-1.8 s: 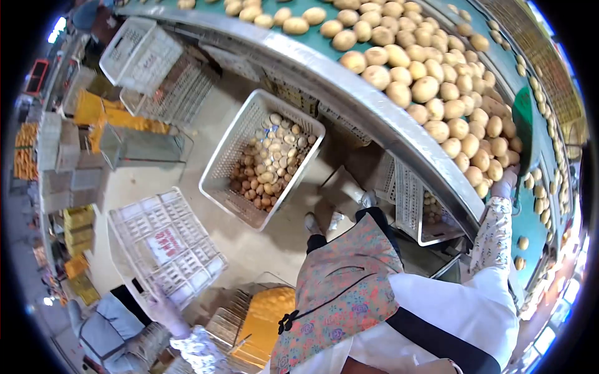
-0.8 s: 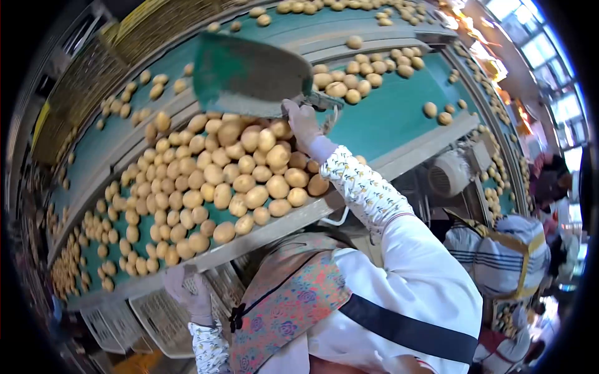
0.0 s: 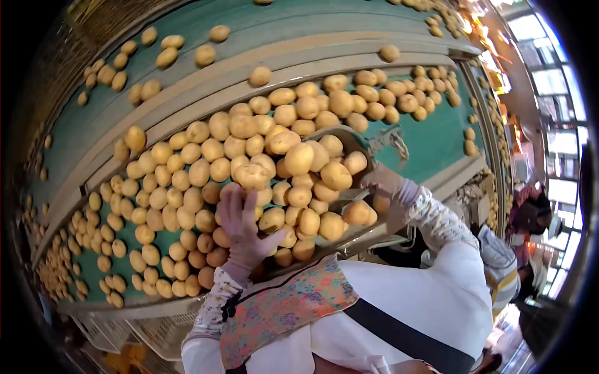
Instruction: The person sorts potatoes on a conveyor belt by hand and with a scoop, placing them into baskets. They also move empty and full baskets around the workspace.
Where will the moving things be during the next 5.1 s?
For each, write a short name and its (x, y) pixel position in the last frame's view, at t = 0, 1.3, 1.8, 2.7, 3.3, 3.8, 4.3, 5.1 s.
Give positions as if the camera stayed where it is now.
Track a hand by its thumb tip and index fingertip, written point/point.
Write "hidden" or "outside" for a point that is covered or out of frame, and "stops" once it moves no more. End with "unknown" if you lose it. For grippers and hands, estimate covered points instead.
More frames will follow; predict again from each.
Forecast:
green metal scoop: (332, 168) (93, 307) (394, 188) (89, 244) (71, 343) (150, 243) (104, 266) (44, 302)
scoopful of potatoes: (309, 173) (118, 341) (118, 341) (118, 341) hidden hidden hidden hidden
scoopful of potatoes: hidden hidden hidden (73, 254) (86, 350) hidden hidden hidden
left hand: (282, 227)/(252, 188) (163, 318)/(160, 311) (141, 312)/(139, 308) (77, 276)/(55, 256) (84, 353)/(84, 349) (64, 293)/(55, 284) (69, 291)/(55, 275) unknown
right hand: (358, 185)/(352, 174) (111, 313)/(99, 305) (411, 204)/(409, 202) (106, 269)/(104, 267) (76, 340)/(65, 333) (176, 289)/(178, 287) (116, 300)/(119, 296) (56, 321)/(55, 317)

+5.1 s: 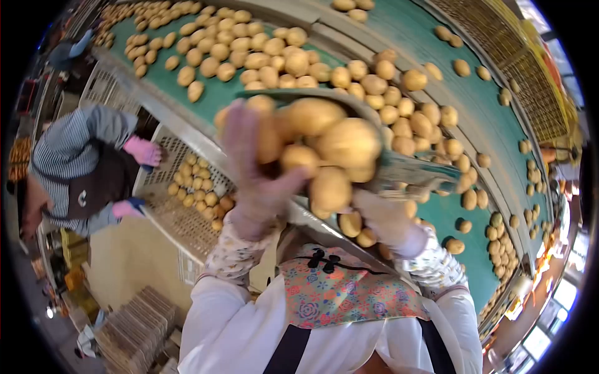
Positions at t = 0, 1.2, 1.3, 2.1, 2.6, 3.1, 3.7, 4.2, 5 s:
green metal scoop: (337, 140) (435, 211) (412, 178) (117, 86) (418, 108) (316, 127) (166, 27) (86, 67) (264, 70)
scoopful of potatoes: hidden (418, 178) (391, 146) (98, 100) hidden hidden hidden hidden hidden
scoopful of potatoes: hidden hidden hidden hidden hidden (291, 121) (151, 25) hidden hidden
left hand: (300, 172)/(256, 120) (344, 155)/(360, 108) (351, 157)/(368, 106) (86, 96)/(92, 88) (178, 58)/(177, 37) (207, 71)/(215, 42) (144, 24)/(144, 8) (88, 86)/(84, 89) (151, 24)/(154, 15)
right hand: (341, 213)/(334, 196) (416, 247)/(421, 239) (392, 217)/(400, 206) (123, 113)/(124, 92) (395, 169)/(406, 163) (331, 158)/(335, 155) (161, 52)/(160, 44) (93, 71)/(95, 56) (232, 101)/(244, 98)

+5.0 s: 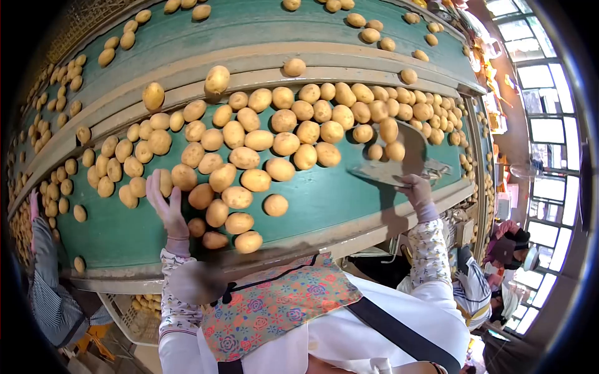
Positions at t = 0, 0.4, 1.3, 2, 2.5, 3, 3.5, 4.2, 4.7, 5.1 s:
green metal scoop: (393, 154) (284, 160) (120, 338) (307, 196) (107, 212) (57, 330) (118, 252) (46, 227) hidden hidden
scoopful of potatoes: (384, 140) (247, 166) (153, 340) hidden hidden hidden hidden hidden hidden hidden
scoopful of potatoes: hidden hidden hidden (300, 200) (94, 221) (68, 342) hidden hidden hidden hidden
left hand: (177, 188)/(157, 172) (203, 190)/(176, 163) (117, 338)/(112, 330) (93, 226)/(82, 215) (83, 224)/(66, 215) (71, 342)/(68, 334) (55, 271)/(46, 268) (36, 242)/(31, 232) unknown
right hand: (395, 189)/(400, 182) (310, 192)/(306, 188) (133, 328)/(109, 316) (332, 233)/(327, 235) (128, 239)/(122, 238) (71, 331)/(56, 319) (140, 297)/(138, 293) (56, 249)/(54, 248) unknown

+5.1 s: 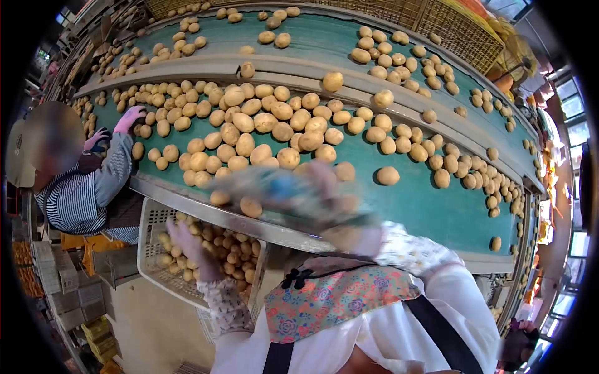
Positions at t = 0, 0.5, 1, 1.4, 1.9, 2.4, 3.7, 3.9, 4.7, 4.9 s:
green metal scoop: (276, 192) (379, 217) (273, 143) (190, 120) (114, 169) (345, 195) (77, 163) (121, 135) (221, 104) (174, 106)
scoopful of potatoes: hidden (299, 178) (259, 143) (179, 124) (118, 200) hidden hidden hidden hidden hidden
scoopful of potatoes: hidden hidden hidden hidden hidden hidden hidden hidden (202, 109) (157, 99)
left hand: (186, 223)/(174, 216) (218, 160)/(209, 145) (234, 135)/(215, 117) (150, 132)/(139, 116) (104, 197)/(101, 196) (158, 124)/(160, 117) (79, 184)/(79, 184) (100, 156)/(94, 154) (148, 98)/(148, 86) (142, 105)/(143, 91)
right hand: (317, 211)/(317, 195) (389, 252)/(386, 249) (288, 175)/(284, 171) (199, 164)/(193, 156) (133, 172)/(125, 161) (352, 232)/(347, 231) (90, 165)/(86, 157) (131, 140)/(131, 135) (219, 116)/(218, 118) (170, 122)/(170, 117)

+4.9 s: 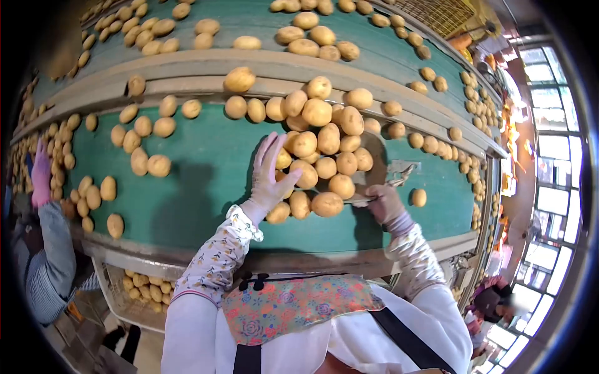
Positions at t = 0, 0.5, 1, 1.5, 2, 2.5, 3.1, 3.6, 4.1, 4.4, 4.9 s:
green metal scoop: (351, 166) (124, 209) (110, 239) (365, 208) (109, 173) (33, 180) (24, 202) (122, 166) (50, 150) hidden hidden
scoopful of potatoes: (323, 157) (101, 231) hidden hidden hidden hidden hidden hidden hidden hidden hidden
scoopful of potatoes: hidden hidden hidden hidden (87, 183) (27, 190) hidden hidden hidden hidden hidden
scoopful of potatoes: hidden hidden hidden hidden hidden hidden hidden (49, 141) (40, 155) hidden hidden
left hand: (296, 172)/(282, 137) (82, 257)/(65, 234) (70, 234)/(62, 223) (159, 121)/(155, 92) (57, 180)/(58, 172) (19, 192)/(18, 174) (30, 225)/(23, 216) (27, 188)/(21, 182) (29, 150)/(31, 138) unknown
right hand: (365, 199)/(366, 193) (168, 254)/(159, 245) (145, 251)/(137, 224) (374, 250)/(374, 252) (124, 198)/(121, 196) (42, 215)/(39, 208) (30, 217)/(26, 205) (120, 213)/(126, 218) (50, 179)/(49, 176) unknown

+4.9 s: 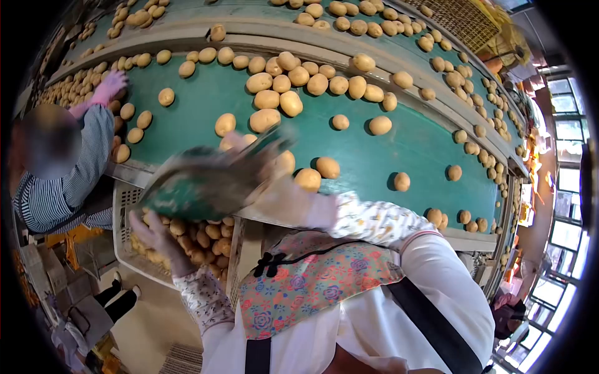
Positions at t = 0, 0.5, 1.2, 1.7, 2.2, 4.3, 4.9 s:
green metal scoop: (206, 182) (440, 198) (257, 95) (72, 190) (305, 115) (163, 69) (38, 130)
scoopful of potatoes: hidden (302, 120) (237, 93) hidden hidden hidden hidden
left hand: (154, 212)/(137, 210) (249, 129)/(231, 100) (218, 93)/(205, 73) (87, 216)/(92, 210) (130, 127)/(111, 108) (55, 143)/(47, 133) (66, 219)/(62, 221)
right hand: (255, 190)/(248, 179) (450, 223)/(447, 224) (269, 126)/(268, 121) (89, 192)/(79, 180) (319, 151)/(322, 145) (162, 112)/(168, 100) (55, 153)/(50, 143)

